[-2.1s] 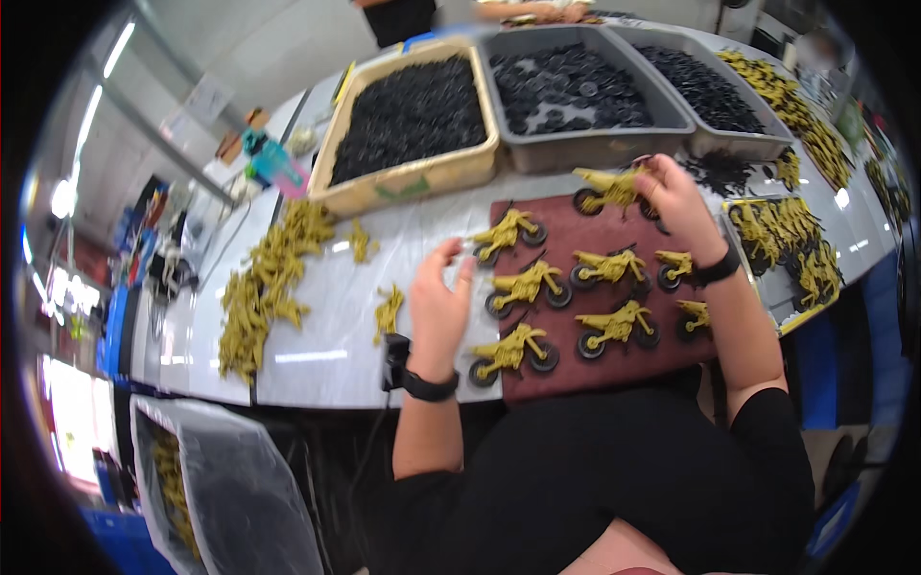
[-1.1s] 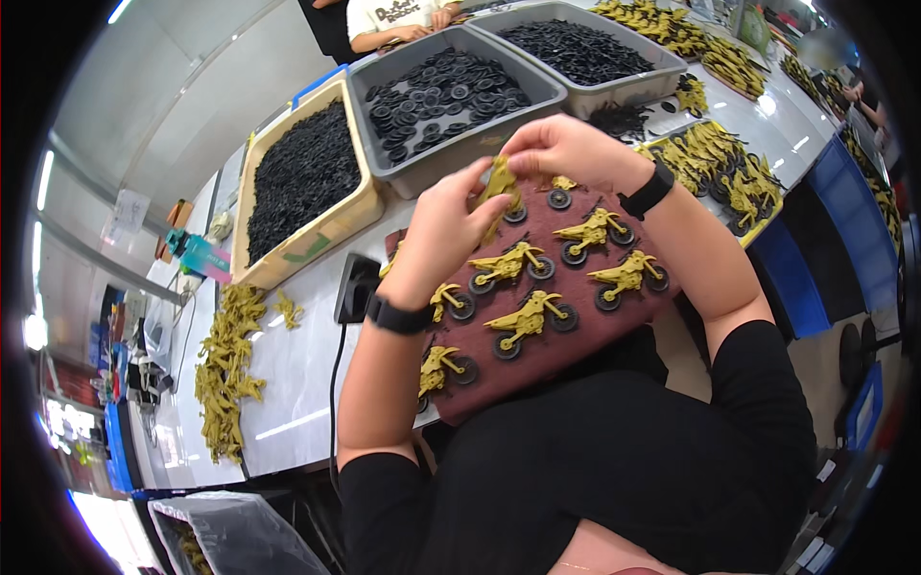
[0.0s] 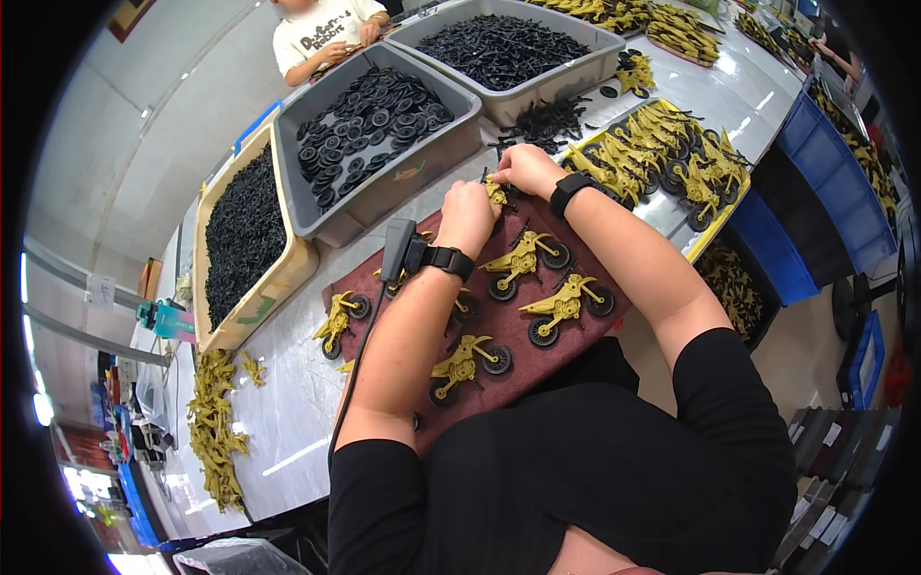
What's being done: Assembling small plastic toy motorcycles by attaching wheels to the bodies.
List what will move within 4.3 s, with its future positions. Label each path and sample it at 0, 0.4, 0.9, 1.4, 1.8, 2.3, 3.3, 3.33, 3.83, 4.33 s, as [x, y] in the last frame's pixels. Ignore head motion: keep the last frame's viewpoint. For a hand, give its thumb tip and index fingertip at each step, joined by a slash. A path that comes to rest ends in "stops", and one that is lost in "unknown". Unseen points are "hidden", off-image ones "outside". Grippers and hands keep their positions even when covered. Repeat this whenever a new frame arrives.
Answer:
yellow plastic body half: [494, 191] [493, 192] [469, 240] [419, 358] [416, 368] [417, 354] hidden hidden hidden hidden
yellow toy motorcycle: [498, 194] [498, 195] [480, 235] [445, 336] [441, 343] [440, 333] [471, 348] [466, 346] [437, 330] [462, 333]
left hand: [497, 209]/[479, 207] [494, 214]/[481, 204] [453, 264]/[444, 219] [428, 357]/[411, 320] [426, 363]/[407, 333] [387, 324]/[423, 323] [471, 378]/[455, 356] [470, 377]/[454, 355] [442, 374]/[426, 345] [458, 381]/[444, 364]
right hand: [491, 178]/[502, 175] [491, 182]/[513, 181] [480, 236]/[477, 224] [467, 342]/[452, 306] [469, 335]/[450, 310] [486, 347]/[448, 292] [488, 356]/[476, 304] [483, 350]/[476, 293] [462, 374]/[471, 366] [483, 382]/[493, 384]

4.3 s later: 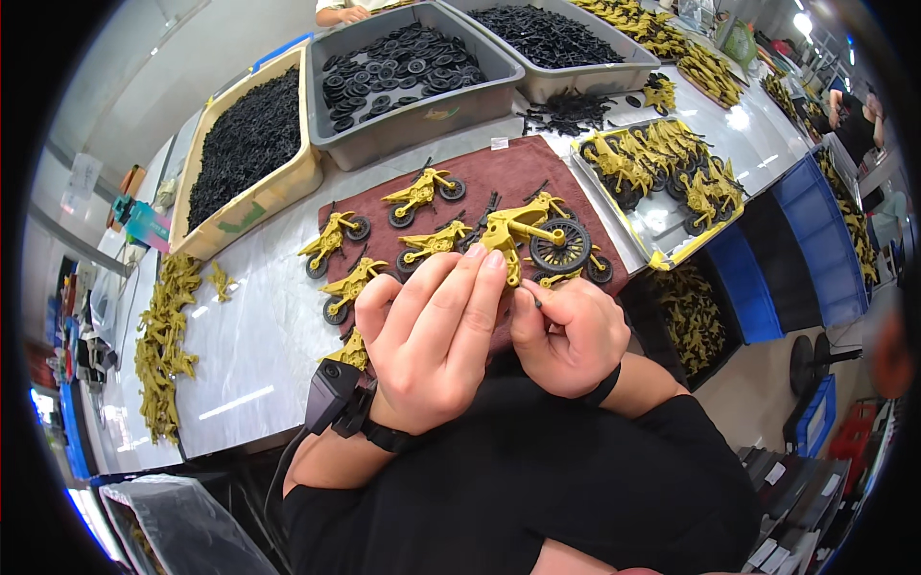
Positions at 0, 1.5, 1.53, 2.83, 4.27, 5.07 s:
yellow toy motorcycle: [507, 234] [517, 293] [526, 293] [501, 183] [596, 260] [665, 228]
yellow toy motorcycle: [544, 206] [544, 206] [544, 206] [537, 248] [679, 206] [683, 204]
yellow toy motorcycle: [593, 263] [593, 263] [593, 263] [593, 263] [616, 250] [671, 236]
left hand: [484, 290]/[487, 256] [505, 314]/[504, 289] [509, 313]/[511, 288] [496, 221]/[478, 191] [556, 274]/[582, 226] [645, 214]/[661, 198]
right hand: [512, 293]/[527, 292] [522, 306]/[521, 276] [528, 305]/[527, 276] [554, 232]/[571, 222] [691, 214]/[701, 225] [673, 247]/[693, 229]

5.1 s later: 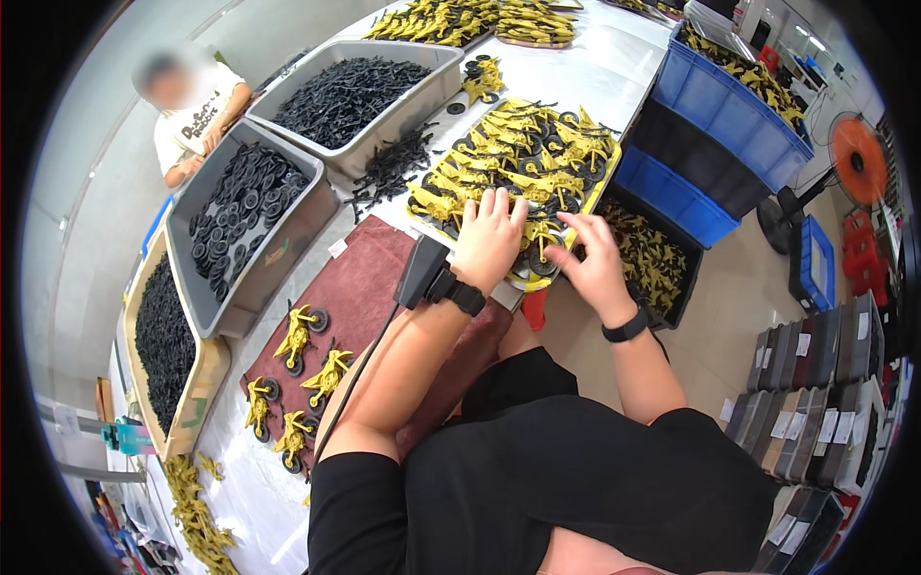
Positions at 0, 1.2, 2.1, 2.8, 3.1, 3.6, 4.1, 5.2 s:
yellow toy motorcycle: [532, 233] [514, 233] stops
yellow toy motorcycle: [298, 335] [298, 335] [298, 335] [298, 335] [298, 335] [298, 335] [298, 335] [347, 224]
yellow toy motorcycle: [258, 405] [258, 405] [258, 405] [258, 405] [258, 405] [258, 405] [258, 405] [289, 425]
yellow toy motorcycle: [328, 375] [333, 378] [589, 182] [527, 196] [524, 196] hidden hidden hidden
yellow toy motorcycle: hidden [380, 409] [548, 205] [526, 236] [526, 236] [539, 212] [371, 321] [365, 226]
left hand: [508, 227]/[516, 201] [391, 438]/[354, 399] [541, 238]/[524, 208] [517, 263]/[523, 214] [516, 258]/[524, 210] [517, 248]/[531, 176] [261, 360]/[247, 331] [302, 451]/[272, 410]
right hand: [550, 248]/[565, 214] [351, 380]/[339, 340] [598, 200]/[623, 181] [549, 201]/[553, 180] [550, 205]/[551, 182] [530, 222]/[534, 186] [377, 309]/[373, 285] [365, 226]/[370, 194]

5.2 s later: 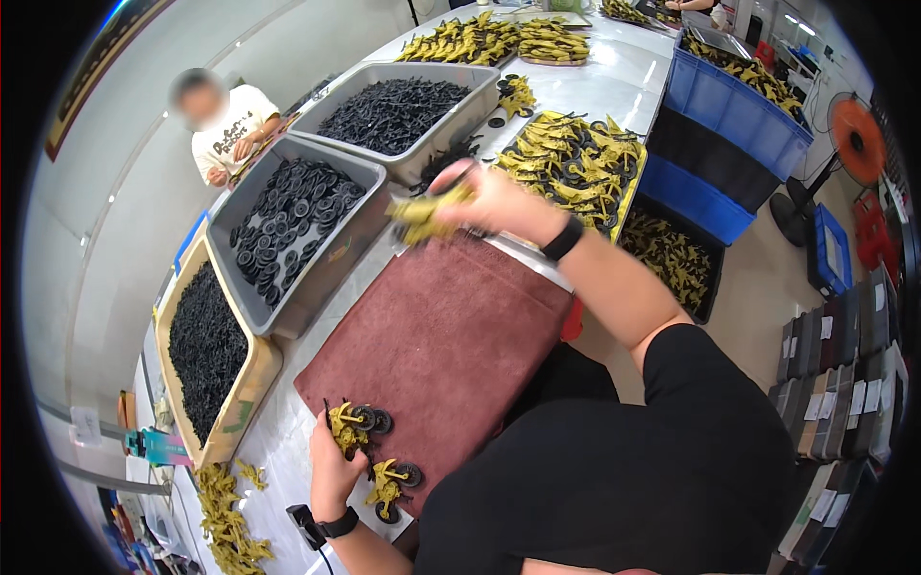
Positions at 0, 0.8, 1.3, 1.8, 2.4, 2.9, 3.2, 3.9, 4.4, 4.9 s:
yellow toy motorcycle: [420, 216] [607, 132] [606, 133] hidden hidden hidden hidden hidden hidden hidden
yellow toy motorcycle: [347, 423] [348, 425] [348, 424] [339, 456] [386, 480] [478, 284] [595, 131] [587, 144] [586, 154] [586, 154]
yellow toy motorcycle: [350, 434] [352, 436] [351, 435] [342, 469] [391, 487] [475, 296] [588, 143] [582, 154] [581, 163] [581, 163]
yellow toy motorcycle: [389, 484] [389, 484] [389, 484] [389, 484] [404, 492] [484, 295] [597, 141] [598, 134] [600, 134] hidden
yellow toy motorcycle: [435, 220] [612, 146] [611, 144] hidden hidden hidden hidden hidden hidden hidden
left hand: [358, 451]/[327, 410] [359, 453]/[330, 412] [359, 449]/[331, 413] [361, 480]/[323, 446] [398, 494]/[368, 461] [464, 331]/[440, 247] [481, 308]/[453, 228] [433, 363]/[433, 321] [416, 397]/[413, 361] [497, 419]/[506, 388]
right hand: [440, 216]/[438, 190] [600, 122]/[615, 127] [598, 136]/[622, 126] [561, 122]/[569, 104] [399, 503]/[365, 466] [490, 297]/[458, 263] [593, 142]/[590, 125] [588, 149]/[603, 128] [583, 153]/[604, 118] [418, 389]/[420, 373]

